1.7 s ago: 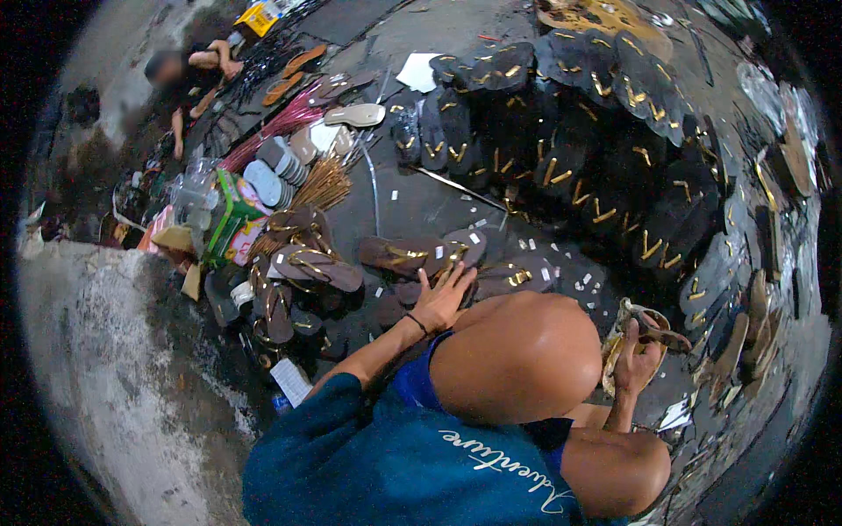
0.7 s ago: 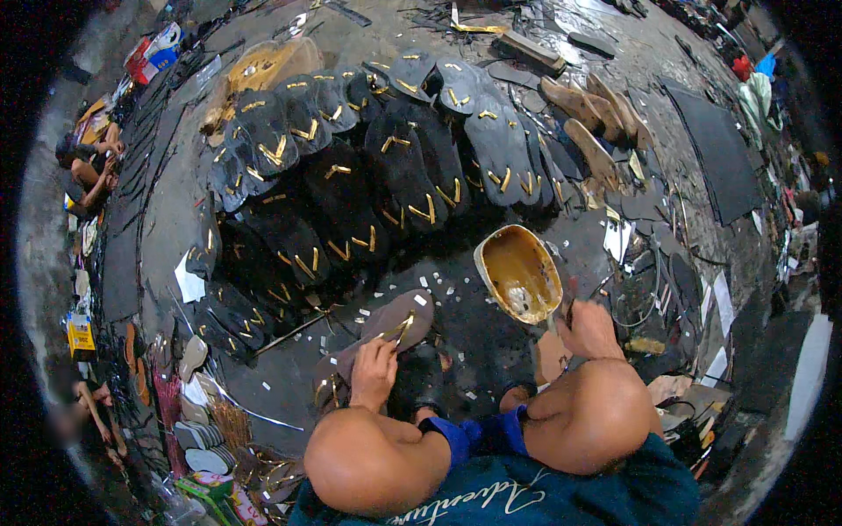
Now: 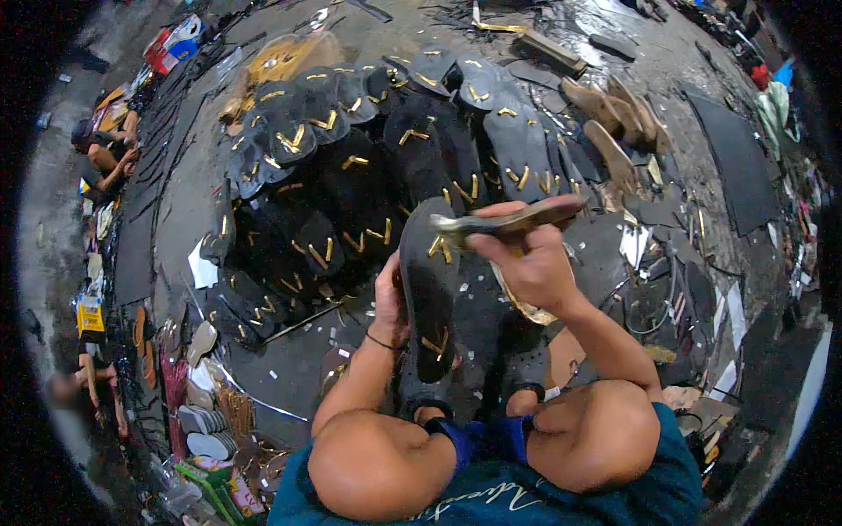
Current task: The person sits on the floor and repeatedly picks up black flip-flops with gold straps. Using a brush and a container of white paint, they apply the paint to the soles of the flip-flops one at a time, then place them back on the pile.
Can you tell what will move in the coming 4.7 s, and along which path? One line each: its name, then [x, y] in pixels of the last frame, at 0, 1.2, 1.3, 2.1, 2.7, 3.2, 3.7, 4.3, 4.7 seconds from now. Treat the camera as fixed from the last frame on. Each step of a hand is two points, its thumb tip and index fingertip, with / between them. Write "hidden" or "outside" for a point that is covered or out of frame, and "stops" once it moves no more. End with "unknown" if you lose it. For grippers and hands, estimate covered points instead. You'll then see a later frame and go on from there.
wooden-handled brush: [510, 220] [438, 328] [446, 315] [522, 240] [476, 256] [433, 388] [434, 288] [500, 288] [499, 275]
black flip-flop with gold straps: [432, 287] [368, 285] [361, 303] [401, 242] [370, 221] [407, 236] [426, 220] [222, 347] [209, 367]
left hand: [407, 252]/[438, 241] [325, 273]/[351, 257] [325, 289]/[351, 275] [359, 249]/[394, 242] [326, 239]/[360, 221] [369, 233]/[401, 224] [385, 233]/[417, 223] [245, 361]/[247, 341] [220, 386]/[221, 376]
right hand: [478, 240]/[477, 221] [437, 335]/[431, 317] [456, 319]/[452, 301] [487, 267]/[483, 247] [430, 290]/[417, 271] [428, 353]/[402, 344] [434, 283]/[402, 271] [479, 306]/[477, 294] [483, 297]/[482, 284]

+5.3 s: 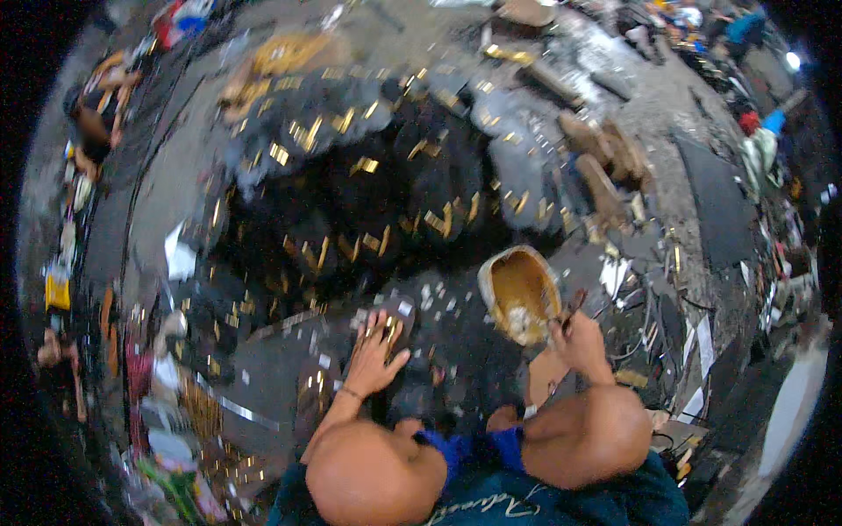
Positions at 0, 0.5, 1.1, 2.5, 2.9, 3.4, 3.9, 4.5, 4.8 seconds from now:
wooden-handled brush: [571, 313] [532, 250] [475, 317] [564, 309] [445, 285] [447, 316] [451, 409] [441, 368] [499, 303]
black flip-flop with gold straps: [387, 334] [432, 295] [426, 308] [374, 310] [404, 246] [422, 225] [383, 236] [310, 226] [392, 126]
left hand: [409, 354]/[402, 323] [401, 251]/[433, 244] [376, 266]/[407, 248] [357, 308]/[386, 303] [374, 251]/[410, 245] [386, 232]/[423, 224] [347, 231]/[389, 217] [279, 234]/[316, 211] [364, 130]/[390, 126]
right hand: [560, 327]/[572, 328] [502, 267]/[505, 242] [466, 304]/[455, 286] [553, 332]/[553, 319] [441, 304]/[432, 280] [434, 325]/[415, 310] [439, 375]/[417, 361] [437, 365]/[424, 354] [485, 317]/[486, 303]

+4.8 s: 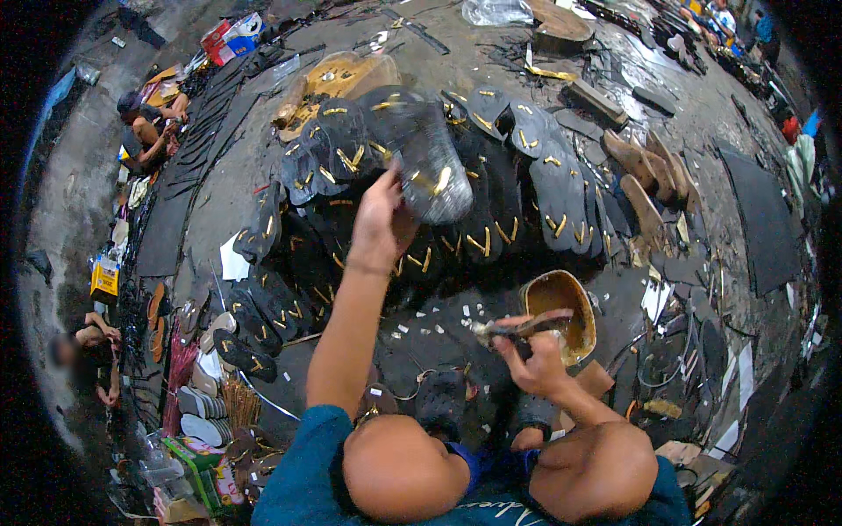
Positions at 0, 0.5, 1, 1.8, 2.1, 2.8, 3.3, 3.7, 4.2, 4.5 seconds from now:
wooden-handled brush: [524, 325] [595, 305] [586, 338] [592, 318] [552, 270] [512, 236] [486, 349] [599, 298] [508, 308] [483, 387]
black flip-flop with gold straps: [421, 155] [449, 115] stops
black flip-flop with gold straps: [376, 401] [376, 401] [376, 401] [467, 341] [493, 315] [524, 319] [447, 302] [434, 364] [489, 276] [446, 262]
left hand: [397, 159]/[421, 155] [397, 363]/[376, 332] [395, 373]/[380, 359] [468, 360]/[467, 330] [460, 285]/[479, 273] [437, 289]/[471, 282] [392, 278]/[416, 265] [381, 376]/[407, 376] [429, 261]/[466, 258] [384, 260]/[421, 251]
right hand: [509, 338]/[511, 324] [570, 312]/[576, 304] [574, 336]/[589, 333] [589, 325]/[580, 322] [536, 282]/[535, 268] [498, 271]/[500, 251] [478, 352]/[474, 335] [575, 312]/[581, 304] [492, 316]/[491, 297] [470, 357]/[456, 339]

